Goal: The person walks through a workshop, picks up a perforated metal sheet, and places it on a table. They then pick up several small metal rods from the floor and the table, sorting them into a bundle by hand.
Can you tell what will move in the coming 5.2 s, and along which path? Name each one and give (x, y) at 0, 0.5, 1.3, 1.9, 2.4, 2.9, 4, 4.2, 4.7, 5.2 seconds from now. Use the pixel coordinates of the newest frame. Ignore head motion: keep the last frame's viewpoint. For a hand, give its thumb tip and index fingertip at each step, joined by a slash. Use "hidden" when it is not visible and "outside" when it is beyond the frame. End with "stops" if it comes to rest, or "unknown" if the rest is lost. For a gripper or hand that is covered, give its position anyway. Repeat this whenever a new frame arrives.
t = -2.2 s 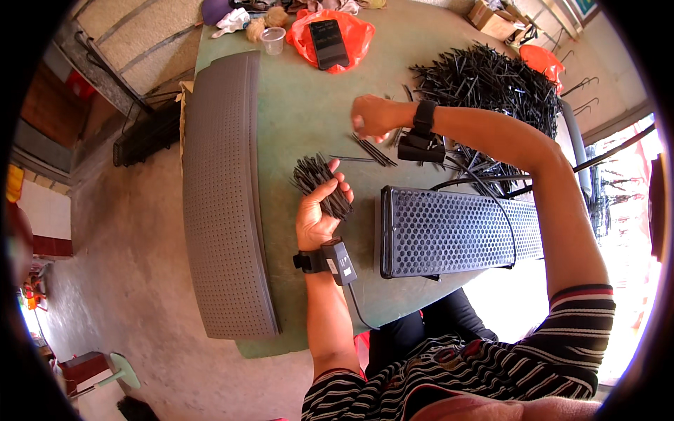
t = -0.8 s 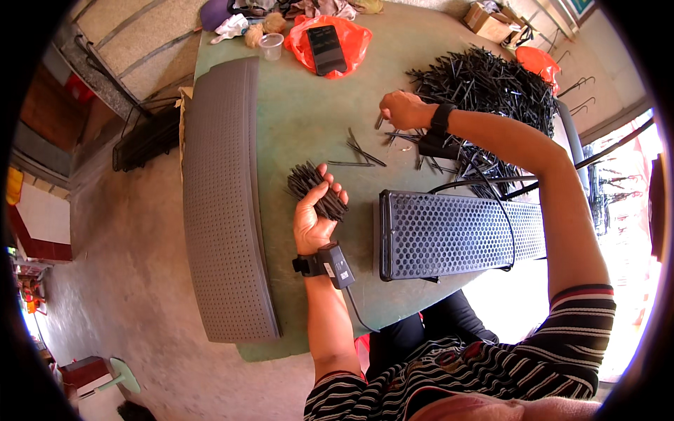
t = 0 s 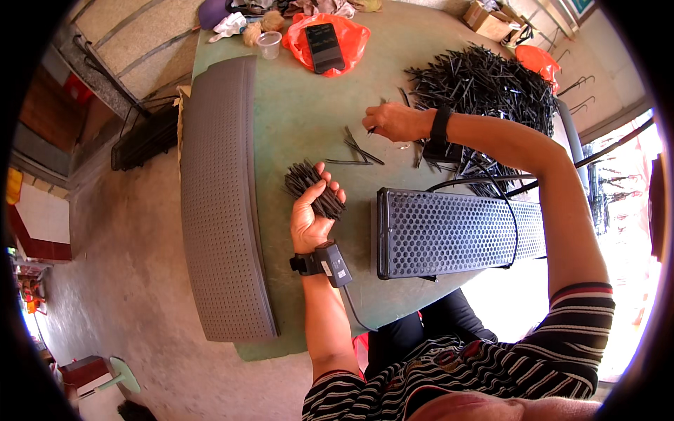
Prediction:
large bundle of black strips: (314, 191) (314, 190) (315, 190) hidden hidden hidden (316, 189) (319, 187) (315, 190) (319, 233)
thin black strip: hidden hidden hidden (368, 125) (369, 139) (369, 139) hidden hidden hidden hidden
right hand: (380, 131)/(378, 129) (383, 150)/(380, 144) (377, 148)/(371, 143) (392, 128)/(385, 128) (384, 113)/(383, 116) (385, 127)/(392, 131) (370, 154)/(382, 150) (366, 153)/(376, 149) (333, 189)/(343, 191) (474, 345)/(473, 326)

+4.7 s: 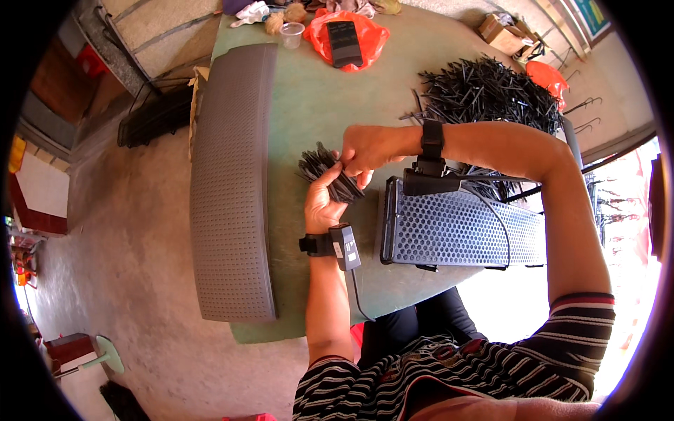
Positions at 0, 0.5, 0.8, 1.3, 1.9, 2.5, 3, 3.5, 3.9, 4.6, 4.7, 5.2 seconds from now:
large bundle of black strips: (331, 174) (335, 211) (351, 371) outside (510, 360) (458, 321) (353, 375) (383, 297) (381, 286) (386, 290) stops
left hand: (338, 164)/(335, 154) (346, 200)/(341, 177) (348, 364)/(348, 344) outside (532, 352)/(528, 334) (468, 319)/(464, 299) (368, 371)/(354, 353) (397, 297)/(392, 284) (396, 286)/(391, 276) (407, 286)/(400, 273) stops
right hand: (350, 173)/(359, 177) (483, 320)/(484, 299) (604, 355)/(615, 337) unknown

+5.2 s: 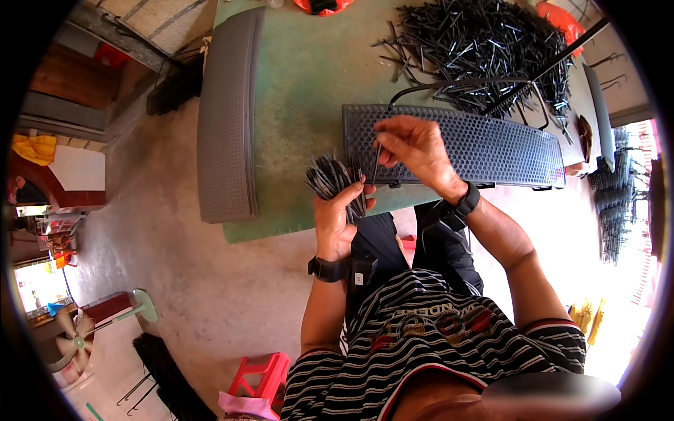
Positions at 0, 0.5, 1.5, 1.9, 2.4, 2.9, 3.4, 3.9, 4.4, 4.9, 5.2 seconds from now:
thin black strip: (376, 164) (362, 103) (353, 108) hidden hidden hidden hidden hidden hidden hidden hidden
thin black strip: hidden hidden hidden (363, 154) (364, 91) (360, 102) (358, 108) (358, 108) hidden hidden hidden
thin black strip: hidden hidden hidden hidden hidden hidden (365, 174) (362, 171) (359, 141) (359, 147) (356, 102)
left hand: (360, 183)/(356, 174) (350, 180)/(345, 169) (352, 187)/(345, 175) (358, 180)/(352, 172) (350, 185)/(345, 175) (348, 184)/(341, 175) (359, 182)/(352, 173) (358, 179)/(351, 171) (355, 180)/(348, 169) (352, 178)/(347, 168) (350, 180)/(342, 171)
right hand: (383, 137)/(379, 130) (375, 93)/(376, 81) (359, 108)/(362, 99) (364, 122)/(364, 125) (371, 89)/(370, 75) (364, 100)/(364, 90) (359, 137)/(361, 144) (361, 150)/(366, 161) (364, 121)/(362, 125) (363, 116)/(363, 119) (358, 96)/(363, 87)

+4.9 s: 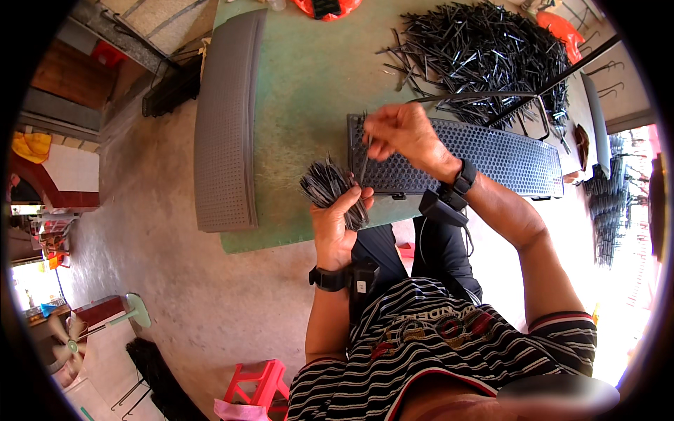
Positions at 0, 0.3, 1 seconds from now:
thin black strip: (365, 158) (365, 112) hidden
right hand: (371, 127)/(370, 129) (367, 105)/(372, 96) (355, 149)/(363, 149)

